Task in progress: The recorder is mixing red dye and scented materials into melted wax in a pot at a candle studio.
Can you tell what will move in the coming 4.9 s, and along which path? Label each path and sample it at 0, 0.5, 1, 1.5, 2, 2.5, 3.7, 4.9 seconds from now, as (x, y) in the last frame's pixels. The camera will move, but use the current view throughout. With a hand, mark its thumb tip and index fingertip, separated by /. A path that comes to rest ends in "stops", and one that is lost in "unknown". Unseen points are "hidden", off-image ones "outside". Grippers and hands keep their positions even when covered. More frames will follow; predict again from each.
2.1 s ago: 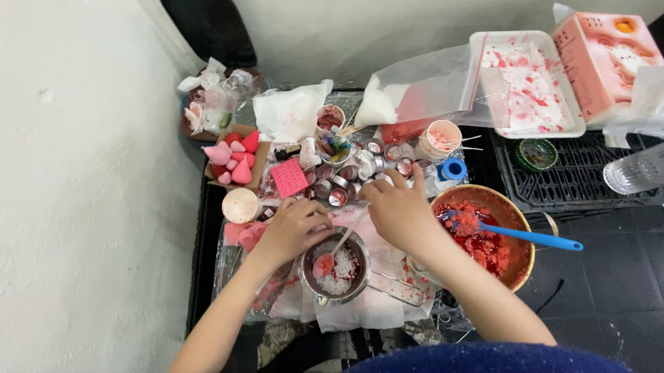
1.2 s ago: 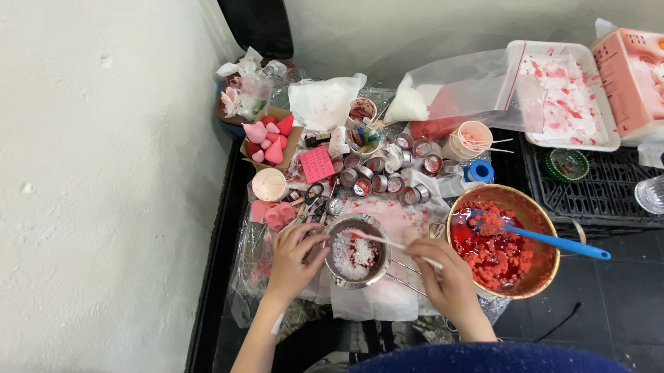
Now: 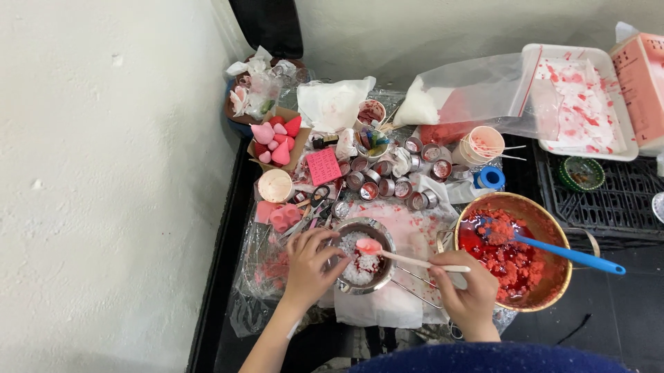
pale pink spoon with wax-coated bowl: (405, 259) (321, 184) (307, 213) stops
small steel melting pot with wire handle: (362, 256) (361, 260) (362, 253) (356, 263) (340, 273) stops
blue silicone spatula: (548, 247) (548, 247) (548, 247) (548, 247) (548, 247) (590, 287) (582, 303) (602, 328)
left hand: (350, 262)/(339, 259) (341, 289)/(332, 252) (326, 263)/(313, 242) (355, 241)/(351, 228) (434, 300)/(453, 274) (439, 297)/(448, 285) (439, 297)/(445, 287) (521, 292)/(548, 276)
right hand: (433, 264)/(437, 260) (325, 204)/(329, 195) (350, 224)/(345, 205) (388, 238)/(357, 201) (601, 273)/(640, 264) (634, 313)/(641, 303) (623, 325)/(625, 328) (640, 350)/(610, 339)

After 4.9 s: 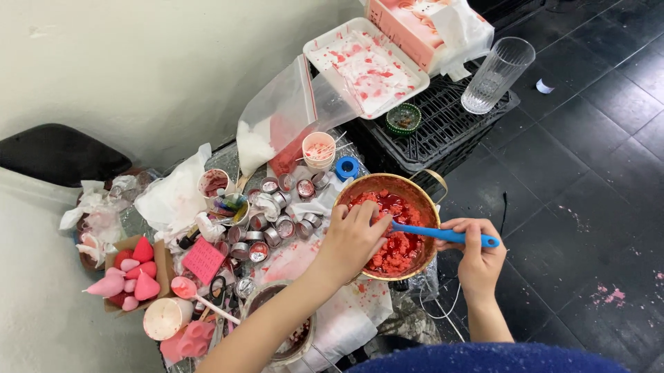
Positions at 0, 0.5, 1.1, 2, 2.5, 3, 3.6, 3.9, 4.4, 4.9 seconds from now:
left hand: (384, 242)/(390, 217) (383, 236)/(386, 217) (384, 236)/(384, 219) (380, 242)/(374, 239) (382, 232)/(383, 229) (368, 228)/(370, 221) (376, 233)/(377, 229) (375, 231)/(375, 229) (375, 234)/(380, 229) (377, 235)/(381, 228)
right hand: (474, 224)/(458, 228) (474, 226)/(458, 233) (474, 228)/(457, 235) (477, 220)/(462, 231) (473, 225)/(460, 240) (471, 225)/(460, 237) (471, 232)/(459, 241) stops

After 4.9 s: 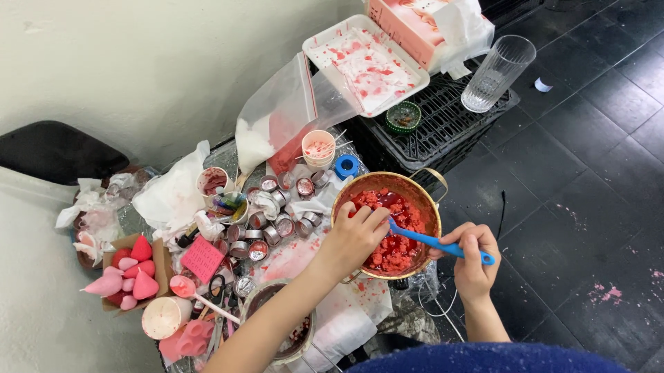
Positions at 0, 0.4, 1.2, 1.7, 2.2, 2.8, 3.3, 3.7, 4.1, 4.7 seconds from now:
blue silicone spatula: (430, 240) (426, 238) (432, 230) (419, 239) (430, 235) (451, 229) (444, 226) (453, 224) (423, 227) (413, 239)
left hand: (378, 233)/(383, 227) (371, 233)/(375, 228) (369, 232)/(363, 230) (359, 236)/(353, 232) (357, 236)/(356, 232) (361, 236)/(358, 232) (357, 238)/(359, 234) (342, 244)/(346, 233) (350, 285)/(341, 265) (349, 292)/(342, 282)
right hand: (472, 234)/(458, 241) (465, 232)/(452, 239) (465, 238)/(459, 234) (447, 244)/(442, 263) (478, 239)/(456, 251) (503, 219)/(484, 227) (483, 220)/(470, 228) (466, 231)/(476, 222) (439, 233)/(438, 234) (425, 266)/(424, 262)

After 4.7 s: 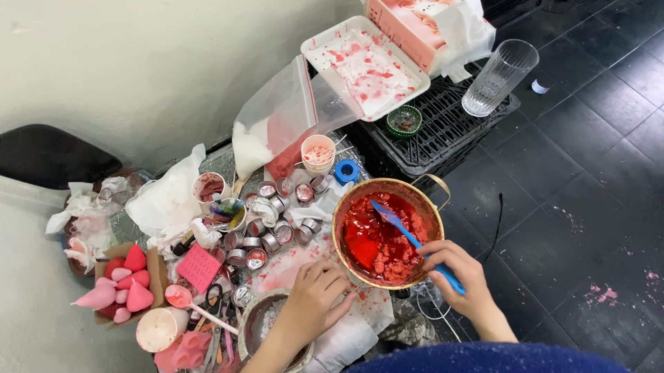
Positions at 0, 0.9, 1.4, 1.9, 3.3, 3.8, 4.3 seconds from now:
blue silicone spatula: (417, 245) (411, 260) (416, 270) (433, 247) (457, 240) (448, 222) (454, 230)
right hand: (429, 272)/(429, 267) (418, 277)/(416, 281) (428, 286)/(430, 293) (479, 244)/(456, 256) (481, 231)/(470, 236) (447, 231)/(451, 222) (462, 224)/(463, 222)

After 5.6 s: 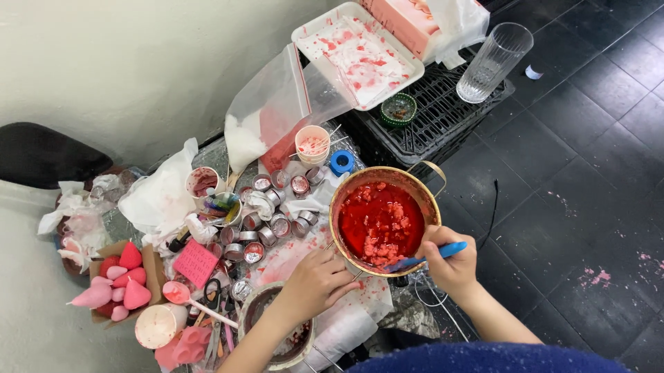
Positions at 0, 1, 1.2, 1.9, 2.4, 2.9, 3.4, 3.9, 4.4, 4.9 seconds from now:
blue silicone spatula: (423, 258) (378, 246) (382, 233) (446, 201) (432, 198) (451, 219) (423, 193) (466, 206) (441, 192) (416, 179)
right hand: (426, 242)/(429, 253) (377, 246)/(380, 244) (391, 229)/(389, 232) (456, 198)/(461, 193) (445, 192)/(450, 185) (454, 219)/(465, 213) (430, 188)/(437, 182) (482, 194)/(496, 190) (448, 186)/(464, 179) (423, 174)/(432, 167)

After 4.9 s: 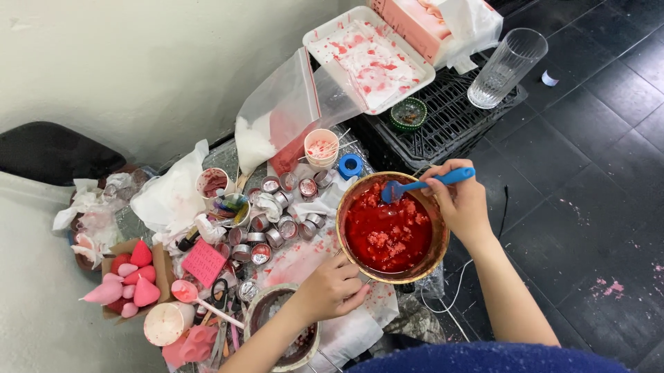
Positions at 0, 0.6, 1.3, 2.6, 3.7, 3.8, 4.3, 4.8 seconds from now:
blue silicone spatula: (425, 183) (390, 192) (429, 187) (388, 197) (372, 215) (374, 224) (410, 224) (434, 246)
left hand: (366, 290)/(348, 294) (366, 289)/(349, 293) (356, 286)/(348, 285) (355, 287)/(345, 289) (357, 290)/(345, 291) (357, 290)/(345, 291) (356, 288)/(345, 289) (350, 286)/(348, 274)
right hand: (433, 179)/(443, 172) (395, 193)/(399, 186) (438, 186)/(438, 177) (394, 191)/(394, 185) (381, 218)/(379, 215) (384, 231)/(382, 228) (428, 232)/(421, 235) (453, 244)/(449, 258)

